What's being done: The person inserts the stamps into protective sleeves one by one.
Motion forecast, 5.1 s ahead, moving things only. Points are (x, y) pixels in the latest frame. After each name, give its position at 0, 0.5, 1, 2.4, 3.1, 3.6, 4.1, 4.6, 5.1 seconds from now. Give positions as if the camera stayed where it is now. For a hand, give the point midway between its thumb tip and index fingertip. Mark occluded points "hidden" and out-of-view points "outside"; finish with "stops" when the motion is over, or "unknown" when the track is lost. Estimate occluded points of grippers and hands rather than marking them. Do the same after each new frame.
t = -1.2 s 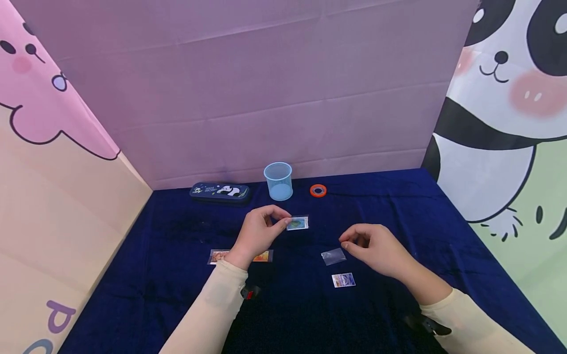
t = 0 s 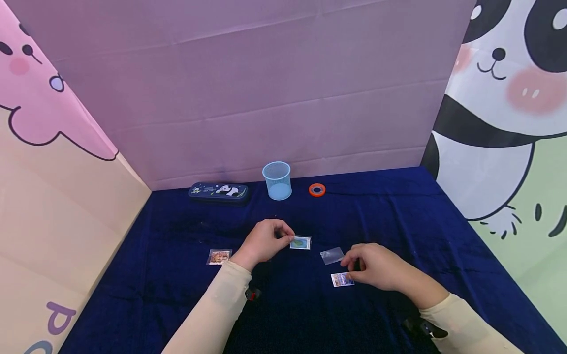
green-blue stamp in clear sleeve: (300, 243) (299, 251) (297, 254) (297, 255) hidden hidden hidden hidden (295, 255)
purple-blue picture stamp: (342, 279) (342, 279) (342, 279) (349, 262) (359, 236) (363, 228) stops
clear plastic sleeve: (332, 256) (332, 256) (332, 256) (332, 256) (332, 256) (333, 255) (334, 254) (331, 247) (313, 229)
left hand: (304, 235) (303, 242) (301, 246) (307, 245) (332, 246) (342, 250) (341, 252) (337, 244) (320, 227)
right hand: (352, 268) (351, 269) (352, 270) (364, 256) (373, 234) (377, 228) (377, 229) (378, 228) (377, 224)

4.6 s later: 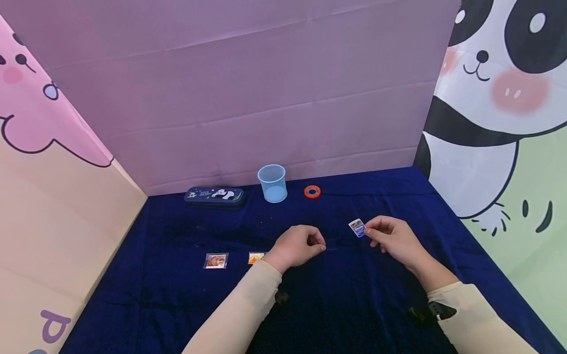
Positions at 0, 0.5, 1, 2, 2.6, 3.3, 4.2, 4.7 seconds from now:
purple-blue picture stamp: (358, 228) (359, 230) (355, 230) (323, 209) (310, 201) (310, 201) (309, 199) (305, 202)
clear plastic sleeve: (327, 248) (309, 231) (290, 219) (278, 208) (276, 203) (279, 204) (281, 205) (283, 207)
left hand: (333, 245) (316, 228) (296, 217) (282, 205) (279, 201) (282, 202) (285, 204) (288, 206)
right hand: (372, 228) (372, 224) (368, 222) (336, 201) (324, 193) stops

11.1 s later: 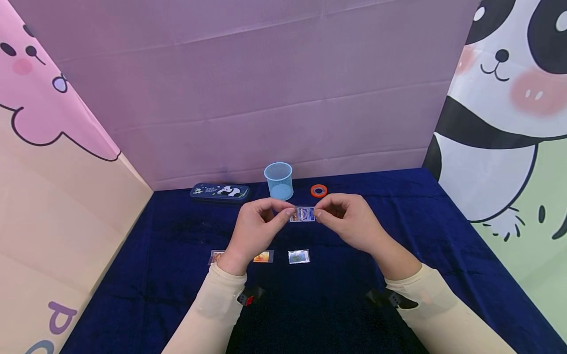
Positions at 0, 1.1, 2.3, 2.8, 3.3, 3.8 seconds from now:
purple-blue picture stamp: (302, 214) (303, 216) (311, 224) (323, 234) (330, 241) (336, 247)
clear plastic sleeve: (301, 214) (303, 216) (311, 224) (323, 234) (330, 241) (336, 247)
left hand: (304, 209) (303, 212) (312, 216) (324, 225) (332, 232) (337, 237)
right hand: (324, 212) (326, 213) (337, 201) (347, 195) (354, 194) (360, 195)

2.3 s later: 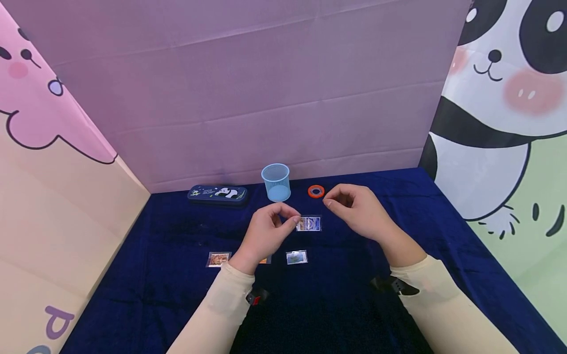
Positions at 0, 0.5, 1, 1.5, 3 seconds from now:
purple-blue picture stamp: (308, 224) (320, 234) (327, 241) (333, 247) (334, 255)
clear plastic sleeve: (308, 224) (320, 234) (327, 241) (333, 247) (334, 255)
left hand: (309, 216) (321, 225) (329, 232) (334, 237) (327, 239)
right hand: (334, 201) (344, 195) (351, 194) (357, 195) (355, 198)

